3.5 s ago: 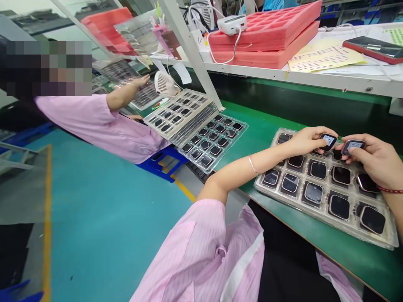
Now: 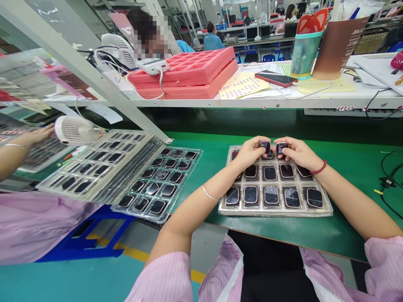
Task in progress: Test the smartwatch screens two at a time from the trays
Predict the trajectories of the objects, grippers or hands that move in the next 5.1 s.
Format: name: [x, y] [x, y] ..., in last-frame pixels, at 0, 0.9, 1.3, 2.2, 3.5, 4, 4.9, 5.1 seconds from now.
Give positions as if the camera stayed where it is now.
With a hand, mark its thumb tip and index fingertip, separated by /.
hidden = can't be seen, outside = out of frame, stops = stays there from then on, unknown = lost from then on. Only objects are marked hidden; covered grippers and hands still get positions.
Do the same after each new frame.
left hand: [267, 151]/[271, 142] [267, 151]/[269, 139] [267, 150]/[269, 139] [268, 152]/[269, 139] [271, 142]/[268, 146] [271, 148]/[271, 142] [268, 153]/[271, 138] [269, 153]/[272, 139]

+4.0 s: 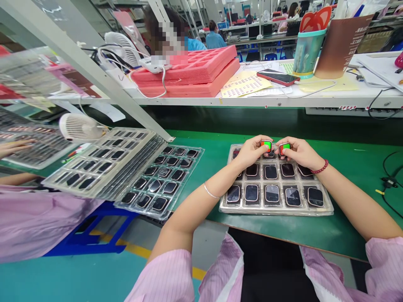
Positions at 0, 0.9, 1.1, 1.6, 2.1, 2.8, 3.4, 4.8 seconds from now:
square smartwatch: [285, 148] [282, 147] [283, 147] [286, 149] [286, 149] [284, 146] [282, 148] [287, 140]
right hand: [279, 152]/[276, 147] [283, 154]/[275, 144] [282, 155]/[275, 145] [279, 152]/[279, 149] [280, 152]/[279, 148] [286, 154]/[277, 142] [283, 154]/[274, 143] [281, 151]/[281, 135]

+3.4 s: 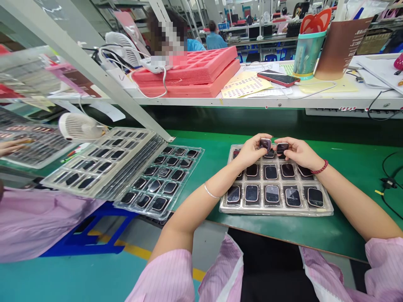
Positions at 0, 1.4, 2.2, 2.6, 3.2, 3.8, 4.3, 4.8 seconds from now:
square smartwatch: [282, 148] [287, 140] [286, 145] stops
right hand: [283, 154]/[274, 143] [281, 151]/[281, 136] [282, 153]/[279, 143] stops

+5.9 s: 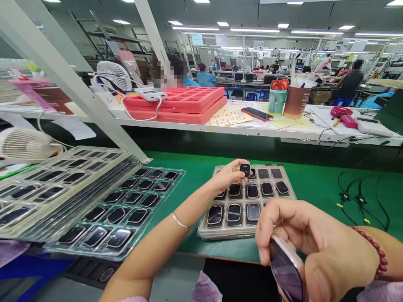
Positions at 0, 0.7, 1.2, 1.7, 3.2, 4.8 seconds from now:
square smartwatch: [245, 169] [246, 175] [240, 179] [231, 186] [238, 176] [239, 180]
square smartwatch: [287, 270] [266, 177] [305, 197] [292, 192] [252, 175] [253, 179]

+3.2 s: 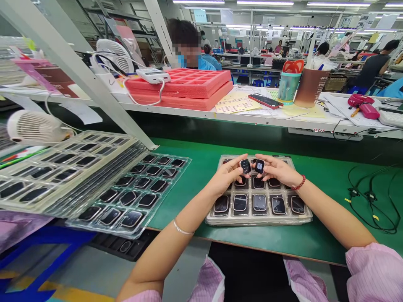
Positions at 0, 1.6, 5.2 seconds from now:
left hand: [247, 168]/[247, 154] [247, 173]/[250, 162] [242, 161]/[241, 162]

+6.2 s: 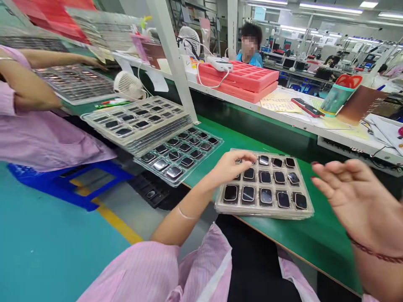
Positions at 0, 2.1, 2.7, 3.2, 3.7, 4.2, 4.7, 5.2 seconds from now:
square smartwatch: [236, 174] [236, 174] [236, 175] [250, 162] [251, 162] [246, 164] [236, 173] [236, 171]
square smartwatch: [249, 174] [249, 174] [250, 176] [267, 162] [266, 162] [261, 164] [251, 173] [253, 173]
left hand: [254, 162]/[258, 162] [236, 175]/[232, 170] [240, 175]/[240, 171] [250, 161]/[254, 151] [252, 162]/[255, 155] [246, 162]/[251, 156] [238, 166]/[240, 167] [234, 198]/[231, 191]
right hand: outside/[338, 170] [270, 186]/[266, 186] [249, 179]/[253, 173] [267, 162]/[262, 155] [266, 165]/[260, 157] [262, 167]/[255, 156] [250, 169]/[248, 170] [248, 198]/[251, 191]

